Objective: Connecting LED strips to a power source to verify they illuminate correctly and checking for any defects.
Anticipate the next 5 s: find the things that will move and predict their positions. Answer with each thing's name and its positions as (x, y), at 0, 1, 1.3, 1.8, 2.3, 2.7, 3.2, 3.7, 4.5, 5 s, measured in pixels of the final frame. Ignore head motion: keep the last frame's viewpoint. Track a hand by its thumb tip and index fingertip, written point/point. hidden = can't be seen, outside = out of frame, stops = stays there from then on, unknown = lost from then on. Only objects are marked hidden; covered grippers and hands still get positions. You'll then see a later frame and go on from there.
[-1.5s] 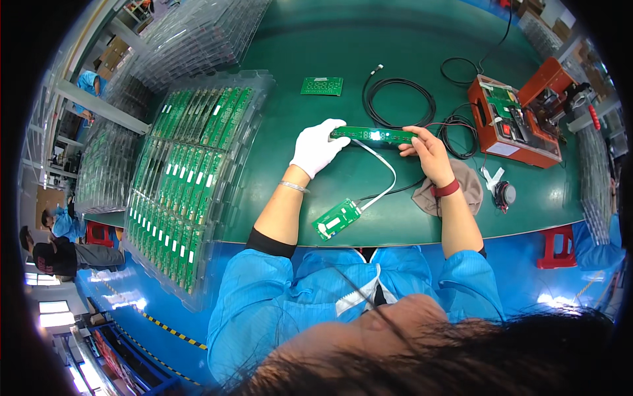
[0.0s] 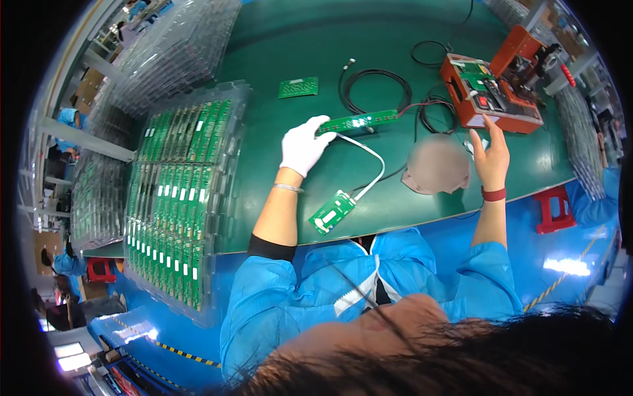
long green LED circuit board: (358, 122) (357, 122) (357, 122) (358, 120) (363, 114) (368, 114) (371, 118) (380, 124) (385, 123) (389, 122)
white ribbon cable: (382, 163) (382, 163) (382, 163) (382, 163) (382, 163) (382, 163) (382, 163) (382, 163) (388, 184) (391, 197)
left hand: (330, 137)/(323, 121) (327, 137)/(322, 120) (329, 137)/(323, 120) (334, 133)/(326, 121) (337, 129)/(330, 119) (338, 133)/(335, 127) (342, 140)/(338, 125) (359, 152)/(366, 125) unknown
right hand: (471, 136)/(483, 115) (489, 169)/(492, 152) (484, 152)/(490, 133) (471, 116)/(468, 99) (463, 102)/(461, 86) (409, 110)/(403, 98) (408, 115)/(400, 113) (410, 116)/(402, 117) (373, 151)/(374, 153) (368, 159)/(366, 158)

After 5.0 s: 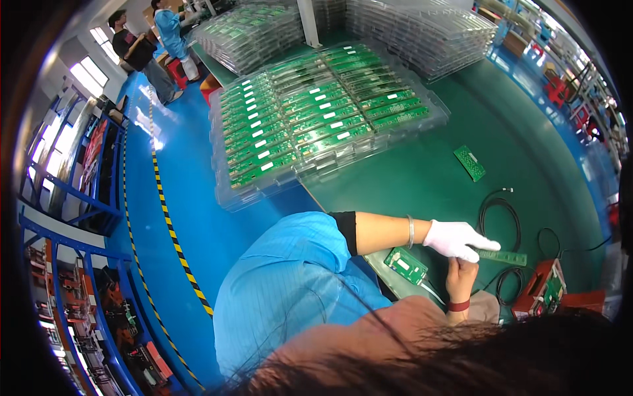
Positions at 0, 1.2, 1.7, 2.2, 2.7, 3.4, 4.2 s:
long green LED circuit board: (493, 255) (302, 72) hidden hidden hidden hidden hidden
long green LED circuit board: hidden hidden hidden hidden (354, 61) (459, 175) (410, 187)
white ribbon cable: (435, 295) (445, 297) (471, 251) (472, 253) (471, 251) (445, 301) (438, 304)
left hand: (473, 255)/(495, 243) (301, 80)/(303, 77) (301, 84)/(302, 82) (305, 79)/(302, 81) (350, 55)/(353, 58) (456, 175)/(459, 176) (410, 187)/(416, 187)
right hand: (452, 258)/(451, 256) (469, 254)/(467, 247) (471, 255)/(469, 247) (470, 258)/(468, 250) (469, 256)/(468, 248) (463, 253)/(462, 245) (465, 254)/(464, 245)

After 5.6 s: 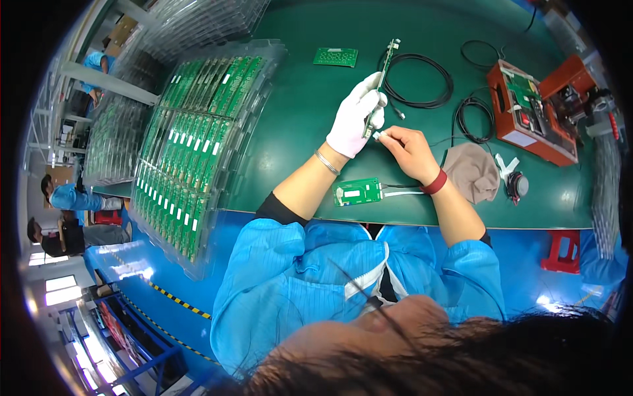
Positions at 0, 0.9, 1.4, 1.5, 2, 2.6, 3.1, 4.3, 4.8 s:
long green LED circuit board: (381, 87) (397, 94) (399, 98) (398, 97) (398, 115) (398, 119) (405, 114) (390, 105) (391, 103)
white ribbon cable: (410, 193) (411, 187) (420, 189) (407, 149) stops
thin red and black power lead: hidden hidden hidden hidden hidden hidden (488, 108) (460, 102) (460, 102)
left hand: (375, 96)/(379, 76) (390, 108)/(393, 85) (392, 111)/(396, 88) (389, 112)/(394, 92) (382, 127)/(394, 114) (381, 132)/(393, 118) (385, 128)/(394, 110) (352, 112)/(352, 93) (353, 111)/(354, 92)
right hand: (385, 140)/(382, 142) (383, 143)/(382, 148) (391, 141)/(389, 144) (407, 129)/(403, 128) (434, 110)/(422, 111) (430, 114)/(420, 116) (441, 111)/(435, 102) (507, 129)/(521, 119) (478, 118)/(486, 102)

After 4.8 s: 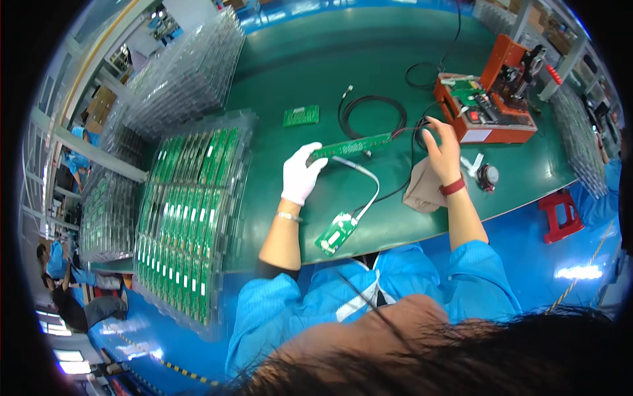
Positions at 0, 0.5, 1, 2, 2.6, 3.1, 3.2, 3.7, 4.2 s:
left hand: (321, 164)/(318, 147) (322, 161)/(325, 150) (312, 152)/(320, 147) (312, 157)/(315, 145) (311, 157)/(314, 145) (311, 157)/(314, 145) (312, 157)/(314, 145) (310, 155)/(317, 150) (323, 158)/(325, 152)
right hand: (430, 132)/(433, 116) (393, 144)/(383, 142) (392, 146)/(382, 142) (387, 155)/(377, 148) (387, 157)/(377, 149) (387, 156)/(377, 149) (387, 156)/(377, 149) (388, 154)/(381, 145) (386, 159)/(381, 143)

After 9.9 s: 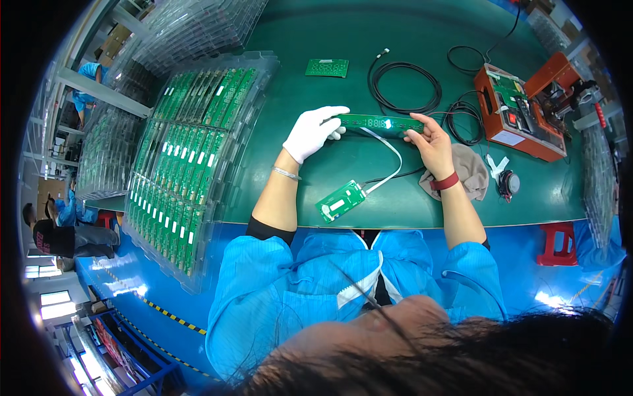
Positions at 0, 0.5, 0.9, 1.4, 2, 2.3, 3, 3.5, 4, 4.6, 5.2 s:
left hand: (336, 124)/(346, 114) (345, 125)/(347, 116) (345, 125)/(347, 116) (341, 124)/(343, 114) (347, 133)/(348, 113) stops
right hand: (410, 134)/(410, 115) (410, 135)/(410, 115) (409, 136)/(410, 116) (406, 134)/(407, 115) (415, 131)/(412, 118) (418, 129)/(415, 117) stops

